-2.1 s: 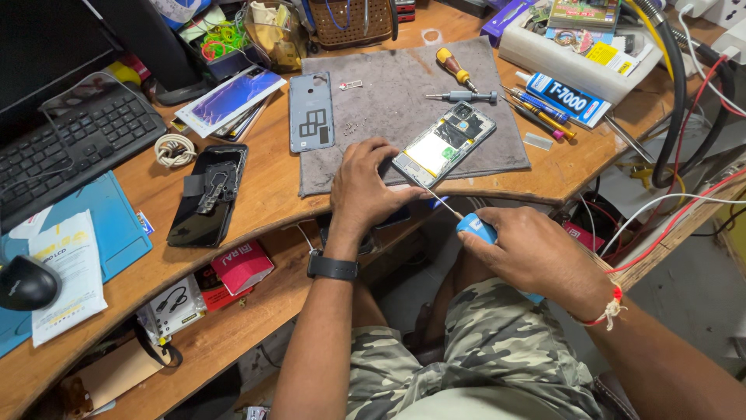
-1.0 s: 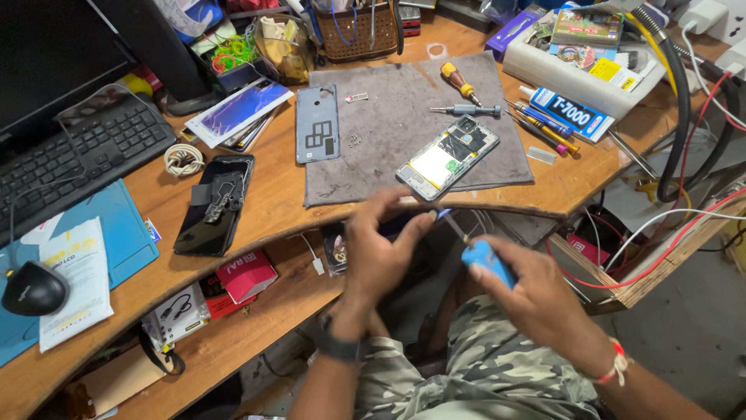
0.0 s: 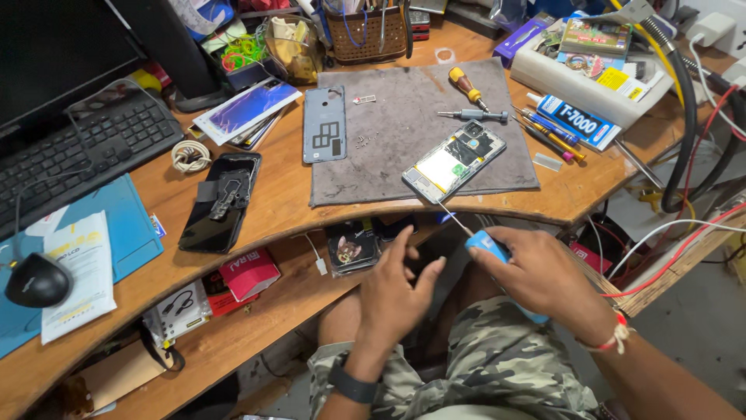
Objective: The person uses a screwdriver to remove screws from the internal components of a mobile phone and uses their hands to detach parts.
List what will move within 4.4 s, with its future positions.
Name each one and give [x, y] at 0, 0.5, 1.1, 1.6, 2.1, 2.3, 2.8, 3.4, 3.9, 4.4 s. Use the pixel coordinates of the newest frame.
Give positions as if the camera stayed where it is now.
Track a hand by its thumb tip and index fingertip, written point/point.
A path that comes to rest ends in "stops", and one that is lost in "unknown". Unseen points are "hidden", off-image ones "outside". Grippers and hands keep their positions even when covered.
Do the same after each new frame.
blue electric tool with thin metal shaft: [487, 249] [477, 240] [472, 239] [471, 237] stops
left hand: [438, 263]/[410, 232] [456, 260]/[422, 196] [455, 262]/[426, 195] [455, 261]/[427, 195] [454, 262]/[426, 196] [454, 262]/[426, 196] [454, 263]/[427, 197] [453, 263]/[427, 196] [454, 262]/[427, 197] [452, 258]/[412, 199]
right hand: [474, 251]/[486, 240] [460, 242]/[475, 241] [454, 241]/[471, 239] [454, 240]/[471, 234] [453, 241]/[471, 233] [456, 244]/[470, 230] [452, 242]/[470, 231] [450, 242]/[469, 227] stops

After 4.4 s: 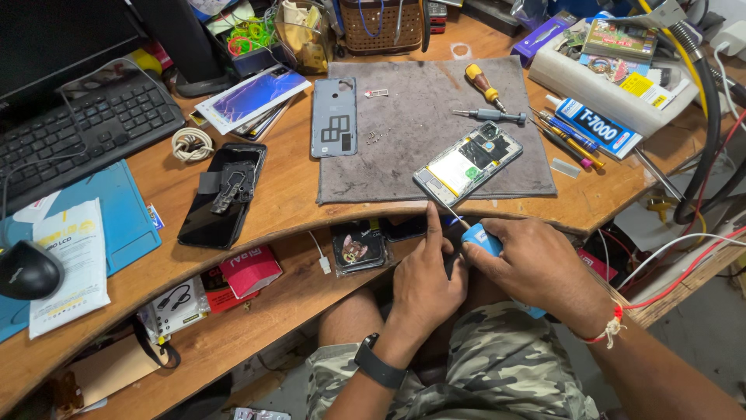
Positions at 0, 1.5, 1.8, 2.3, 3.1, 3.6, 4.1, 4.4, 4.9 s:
blue electric tool with thin metal shaft: [481, 240] [479, 239] [480, 237] [479, 235] [481, 234] [476, 239] [472, 238] [468, 237] [464, 236]
right hand: [468, 249]/[484, 230] [465, 247]/[483, 230] [466, 248]/[482, 231] [467, 247]/[483, 236] [467, 244]/[483, 232] [462, 251]/[481, 233] [456, 249]/[474, 232] [453, 249]/[474, 237] [450, 247]/[471, 236]

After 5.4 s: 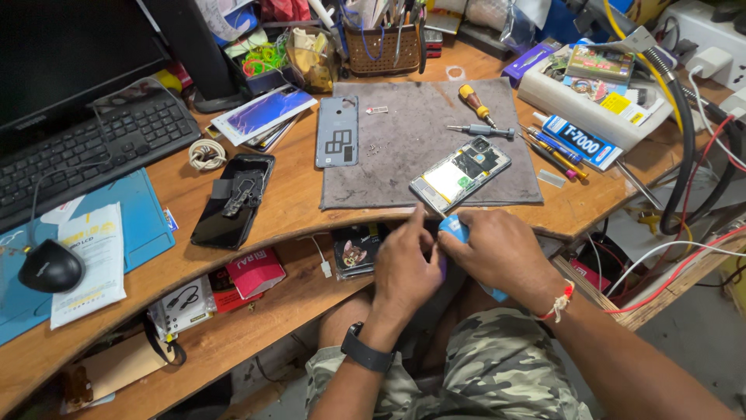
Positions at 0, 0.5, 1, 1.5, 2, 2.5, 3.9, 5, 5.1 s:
blue electric tool with thin metal shaft: [455, 231] [574, 242] [558, 253] [504, 245] [474, 238] [475, 238] [463, 229] [534, 250] [538, 221]
opened phone with exposed battery: [460, 176] [474, 173] [444, 154] [439, 159] stops
left hand: [441, 248]/[416, 200] [473, 201]/[435, 173] [468, 165]/[420, 158] [410, 187]/[410, 183] [407, 193]/[408, 188] [408, 191]/[409, 186] [408, 194]/[410, 189] [398, 248]/[384, 269] [437, 271]/[409, 275]
right hand: [439, 236]/[460, 227] [569, 226]/[562, 233] [558, 237]/[541, 243] [495, 247]/[497, 243] [463, 239]/[476, 237] [460, 238]/[477, 239] [450, 227]/[462, 226] [526, 265]/[521, 229] [529, 236]/[527, 203]

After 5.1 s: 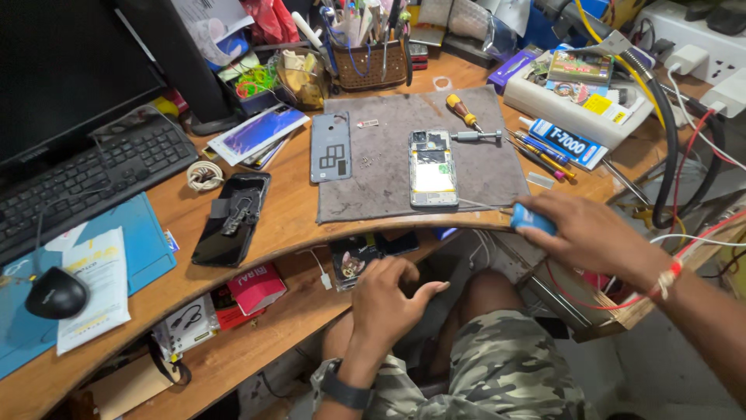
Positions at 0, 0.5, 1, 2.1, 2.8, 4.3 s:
blue electric tool with thin metal shaft: [532, 220] [527, 206] [513, 209] [506, 207] stops
left hand: [434, 276]/[407, 281] [411, 202]/[401, 193] [411, 206]/[404, 198] stops
right hand: [523, 236]/[520, 203] [520, 218]/[515, 190] [506, 222]/[501, 195] [499, 221]/[495, 193] [499, 219]/[494, 189] [499, 220]/[491, 188]

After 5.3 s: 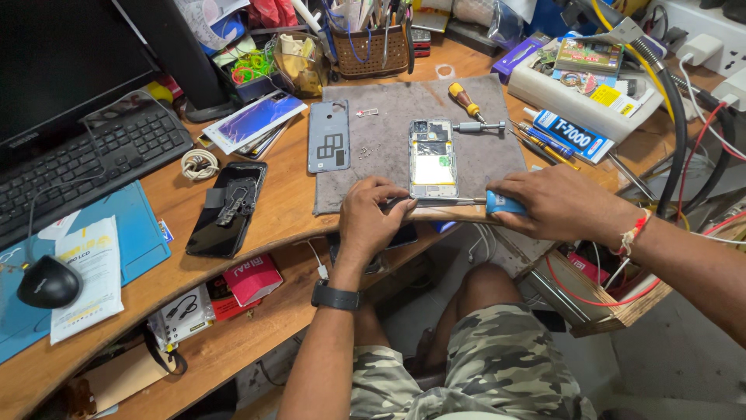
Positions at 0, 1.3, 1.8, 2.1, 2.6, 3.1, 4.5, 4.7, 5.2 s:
blue electric tool with thin metal shaft: [505, 204] [502, 205] [512, 205] [511, 205] [511, 207] [509, 208] [574, 286] [567, 281] [545, 248]
opened phone with exposed battery: [432, 160] [432, 160] [432, 160] [432, 160] [432, 160] [432, 160] [436, 163] [442, 172] [440, 166]
left hand: [412, 203]/[406, 196] [414, 203]/[408, 197] [413, 202]/[407, 195] [413, 203]/[407, 196] [413, 203]/[407, 196] [413, 202]/[405, 196] [444, 132]/[426, 135] [435, 124]/[432, 133] [392, 147]/[374, 136]
right hand: [497, 219]/[488, 187] [493, 220]/[486, 187] [504, 220]/[496, 187] [503, 220]/[498, 189] [504, 223]/[495, 189] [500, 224]/[493, 189] [572, 290]/[564, 269] [563, 286]/[557, 264] [531, 256]/[538, 240]

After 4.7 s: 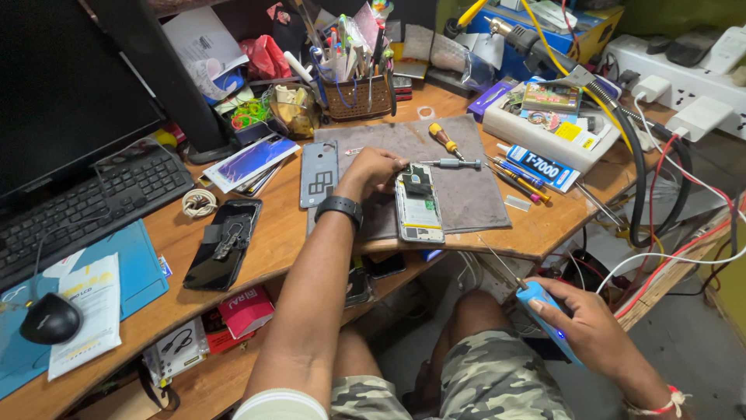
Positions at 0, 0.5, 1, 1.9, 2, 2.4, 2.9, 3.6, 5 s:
blue electric tool with thin metal shaft: [539, 299] [514, 269] [510, 259] [499, 265] [495, 263] [487, 265] [484, 265] [479, 264] [472, 262]
left hand: [408, 158]/[407, 167] [369, 181]/[352, 172] [439, 232]/[412, 216] [435, 227]/[410, 223] [432, 227]/[410, 222] [427, 226]/[411, 219] stops
right hand: [535, 304]/[529, 283] [502, 277]/[509, 261] [498, 267]/[511, 254] [490, 271]/[498, 254] [484, 269]/[493, 255] [475, 270]/[486, 258] [472, 270]/[483, 258] [468, 266]/[479, 256] [460, 268]/[472, 254]

